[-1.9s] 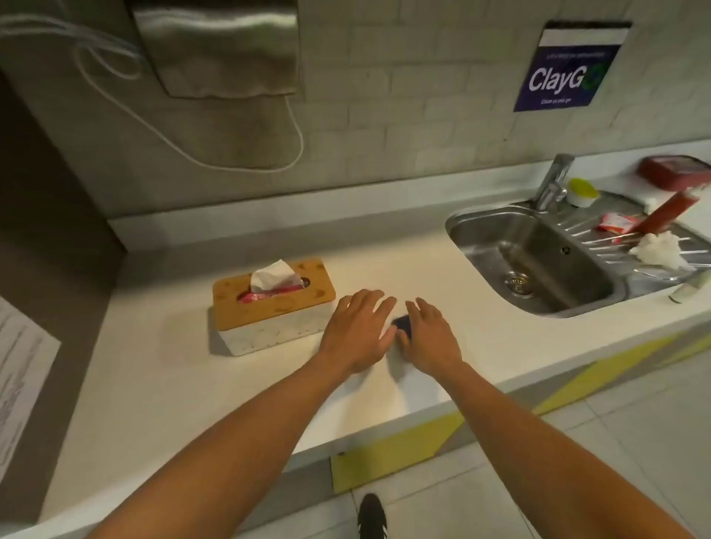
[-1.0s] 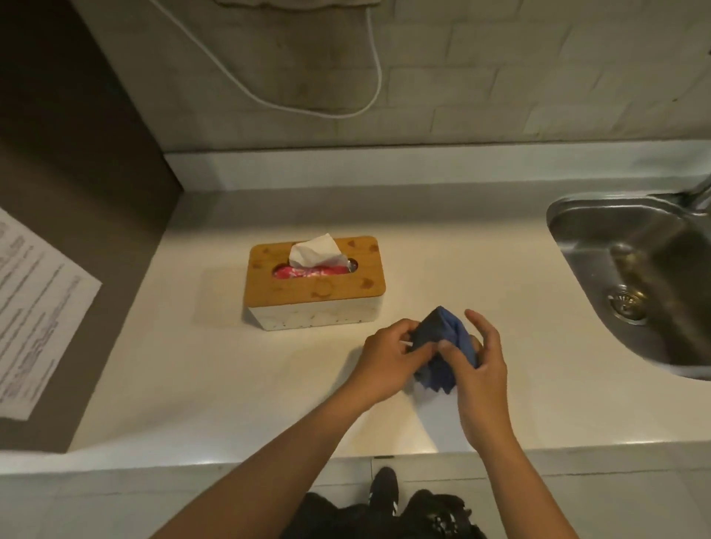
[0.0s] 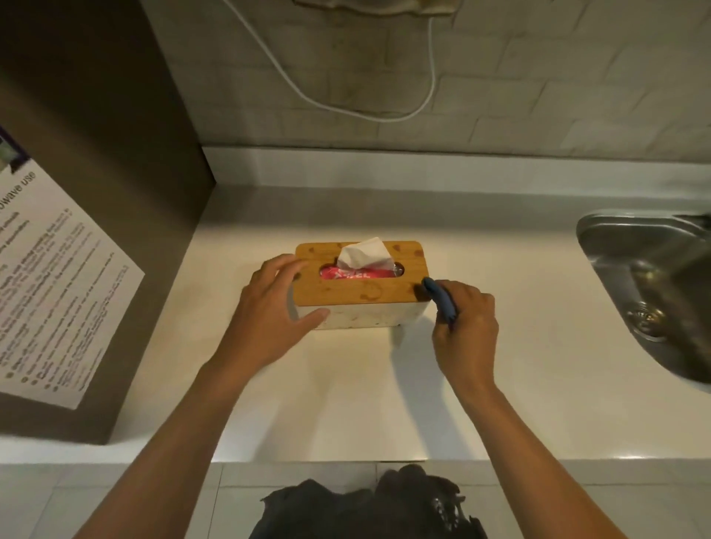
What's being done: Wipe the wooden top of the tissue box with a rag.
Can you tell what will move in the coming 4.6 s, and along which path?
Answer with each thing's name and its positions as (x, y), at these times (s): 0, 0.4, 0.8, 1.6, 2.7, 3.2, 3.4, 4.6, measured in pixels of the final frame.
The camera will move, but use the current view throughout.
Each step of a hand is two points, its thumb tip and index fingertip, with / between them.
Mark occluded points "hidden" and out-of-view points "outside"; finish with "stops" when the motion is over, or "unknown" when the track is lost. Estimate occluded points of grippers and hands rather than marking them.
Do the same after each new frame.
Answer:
blue rag: (441, 300) (423, 306) (421, 303) (425, 308) (419, 294) (404, 297) (415, 299) (386, 303)
left hand: (328, 310)/(303, 261) (328, 316)/(305, 232) (321, 315)/(311, 238) (327, 316)/(310, 242) stops
right hand: (445, 303)/(432, 279) (427, 318)/(417, 286) (430, 316)/(414, 291) (417, 331)/(407, 303) (399, 300)/(393, 293) (390, 315)/(377, 300) (409, 309)/(398, 294) (380, 324)/(364, 308)

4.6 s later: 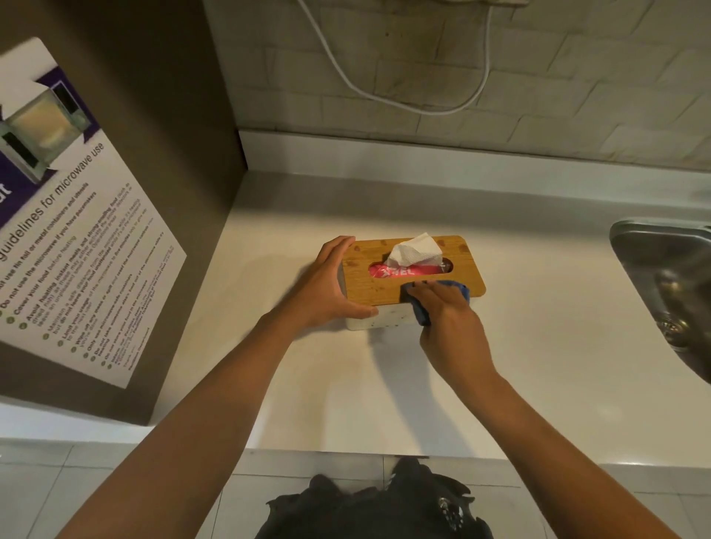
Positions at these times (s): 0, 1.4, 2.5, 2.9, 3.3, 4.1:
blue rag: (433, 298) (428, 295) (400, 294) (404, 291) (409, 293) (422, 315)
left hand: (379, 310)/(353, 237) (381, 311)/(354, 237) (384, 310)/(352, 239) (383, 308)/(351, 241) (395, 302)/(348, 244) (421, 315)/(355, 258)
right hand: (426, 319)/(411, 301) (414, 315)/(408, 294) (393, 316)/(376, 300) (401, 313)/(379, 300) (400, 315)/(388, 298) (415, 342)/(400, 321)

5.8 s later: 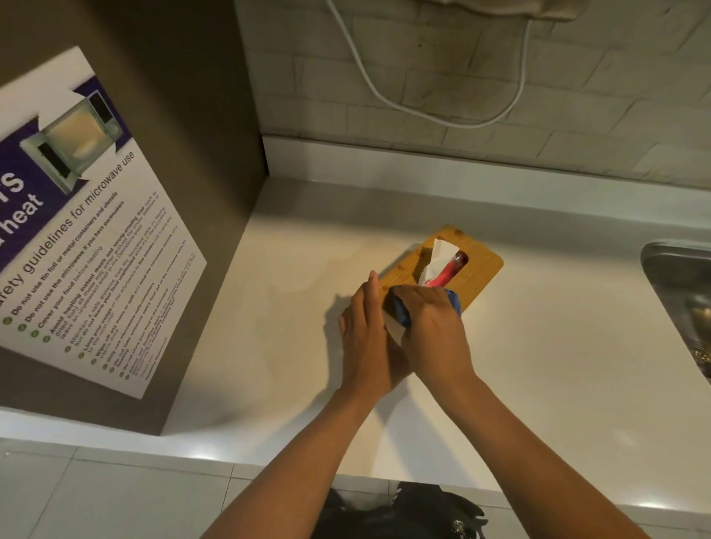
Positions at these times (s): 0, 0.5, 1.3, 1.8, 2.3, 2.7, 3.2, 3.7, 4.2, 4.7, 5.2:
white tissue box with wooden lid: (438, 280) (439, 278) (439, 286) (437, 282) (445, 306) (453, 307) (449, 306) (448, 307) (443, 306) (439, 305) (437, 308)
blue rag: (422, 302) (410, 298) (496, 332) (547, 359) (582, 366) (559, 353) (516, 338) (511, 348) (515, 346) (504, 334) (498, 350)
left hand: (418, 324)/(371, 276) (407, 321)/(365, 281) (441, 353)/(379, 273) (469, 300)/(452, 281) (426, 325)/(467, 297) (509, 367)/(472, 312) (503, 364)/(476, 314) (494, 365)/(458, 314) (480, 371)/(451, 314) (474, 372)/(448, 315) (459, 378)/(444, 317)
right hand: (400, 320)/(401, 305) (390, 317)/(386, 301) (499, 322)/(481, 304) (550, 353)/(536, 343) (587, 356)/(573, 339) (557, 346)/(546, 325) (511, 354)/(510, 323) (500, 380)/(496, 348) (500, 365)/(498, 341) (486, 359)/(482, 340) (479, 361)/(471, 353)

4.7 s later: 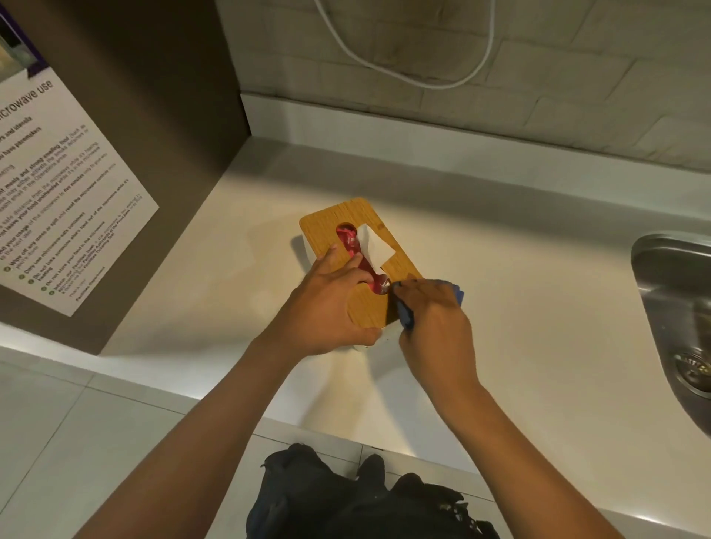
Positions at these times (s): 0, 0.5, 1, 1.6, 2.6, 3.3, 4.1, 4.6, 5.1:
blue rag: (424, 300) (411, 315) (389, 300) (379, 302) (368, 292) (382, 288) (374, 293) (368, 298) (362, 313)
left hand: (383, 333)/(373, 276) (364, 336)/(366, 277) (377, 324)/(362, 287) (341, 309)/(352, 273) (359, 318)/(337, 284) (346, 322)/(333, 284) (343, 327)/(330, 292) stops
right hand: (404, 324)/(399, 304) (389, 322)/(384, 315) (391, 307)/(380, 275) (377, 324)/(375, 292) (379, 303)/(364, 292) (387, 293)/(378, 287) (389, 305)/(374, 303) (363, 321)/(348, 318) (366, 340)/(340, 310)

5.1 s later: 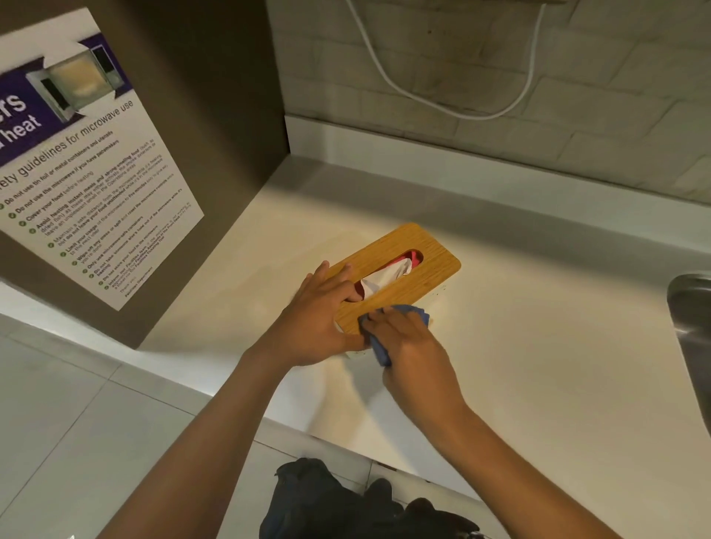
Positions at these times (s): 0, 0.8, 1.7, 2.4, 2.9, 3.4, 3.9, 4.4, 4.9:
blue rag: (391, 330) (390, 335) (381, 333) (406, 315) (415, 308) (413, 321) (432, 302) (422, 300) (416, 322)
left hand: (373, 344)/(359, 307) (370, 346)/(360, 300) (359, 351)/(359, 284) (373, 330)/(350, 260) (372, 336)/(356, 288) (365, 338)/(355, 298) (364, 339)/(355, 283) (365, 338)/(352, 270) (366, 340)/(354, 272)
right hand: (393, 357)/(370, 326) (382, 354)/(368, 337) (370, 341)/(364, 324) (402, 323)/(394, 304) (402, 327)/(387, 316) (402, 338)/(394, 315) (436, 306)/(424, 294) (419, 315)/(402, 310) (408, 340)/(394, 321)

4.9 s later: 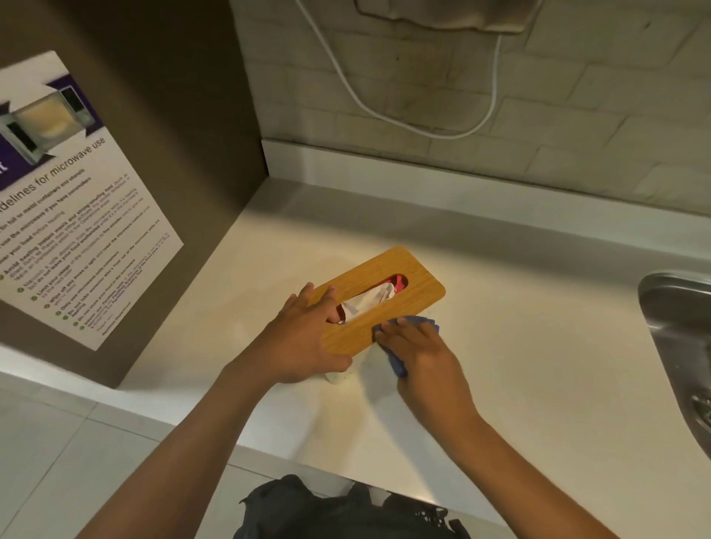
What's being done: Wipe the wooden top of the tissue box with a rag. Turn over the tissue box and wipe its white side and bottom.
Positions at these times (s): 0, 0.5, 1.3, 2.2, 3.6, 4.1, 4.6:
white tissue box with wooden lid: (371, 307) (372, 308) (372, 307) (372, 307) (355, 295) (349, 288) (351, 289)
blue rag: (403, 341) (418, 328) (420, 312) (456, 356) (414, 327) (395, 263) (385, 254)
left hand: (355, 362)/(338, 294) (353, 363)/(337, 292) (353, 358)/(342, 326) (348, 373)/(350, 316) (312, 336)/(325, 294) (314, 285)/(327, 263) (335, 306)/(331, 265)
right hand: (396, 359)/(382, 342) (415, 328)/(404, 319) (424, 313)/(411, 303) (459, 357)/(446, 323) (418, 332)/(400, 302) (406, 267)/(380, 250) (390, 256)/(376, 245)

